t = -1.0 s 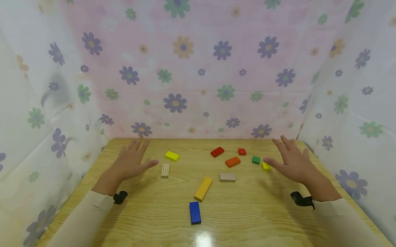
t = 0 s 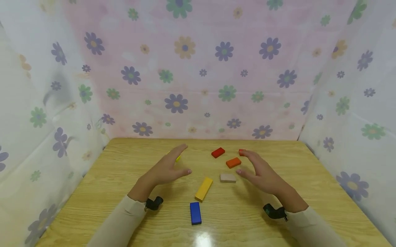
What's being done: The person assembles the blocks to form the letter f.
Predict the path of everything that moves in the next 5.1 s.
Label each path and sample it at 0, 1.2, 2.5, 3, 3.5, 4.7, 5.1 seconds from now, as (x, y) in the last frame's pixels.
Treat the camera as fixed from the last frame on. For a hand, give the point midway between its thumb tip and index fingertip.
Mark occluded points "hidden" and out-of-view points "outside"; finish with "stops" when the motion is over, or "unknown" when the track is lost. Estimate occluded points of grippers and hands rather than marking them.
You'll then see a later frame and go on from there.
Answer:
left hand: (193, 157) (207, 173) (206, 186) (206, 188) (204, 187) (202, 189) (203, 190)
right hand: (242, 161) (218, 184) (201, 214) (202, 214) (202, 215) (207, 220) (208, 220)

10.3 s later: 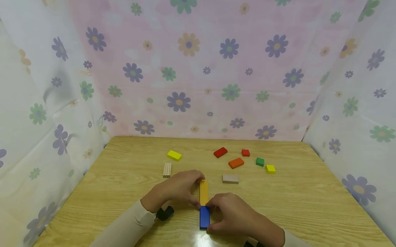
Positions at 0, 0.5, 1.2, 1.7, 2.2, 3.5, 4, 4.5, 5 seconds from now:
right hand: (210, 220) (210, 221) (209, 218) (208, 215) stops

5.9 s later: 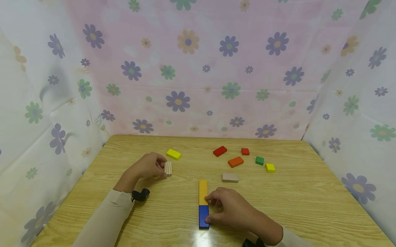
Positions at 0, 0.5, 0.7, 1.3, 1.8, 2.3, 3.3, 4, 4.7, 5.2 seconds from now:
striped natural wood block: (168, 168) (169, 167) (172, 168) (183, 165) (189, 163) (197, 165) (203, 170) stops
left hand: (170, 170) (171, 169) (174, 170) (185, 166) (192, 164) (200, 167) (206, 171) stops

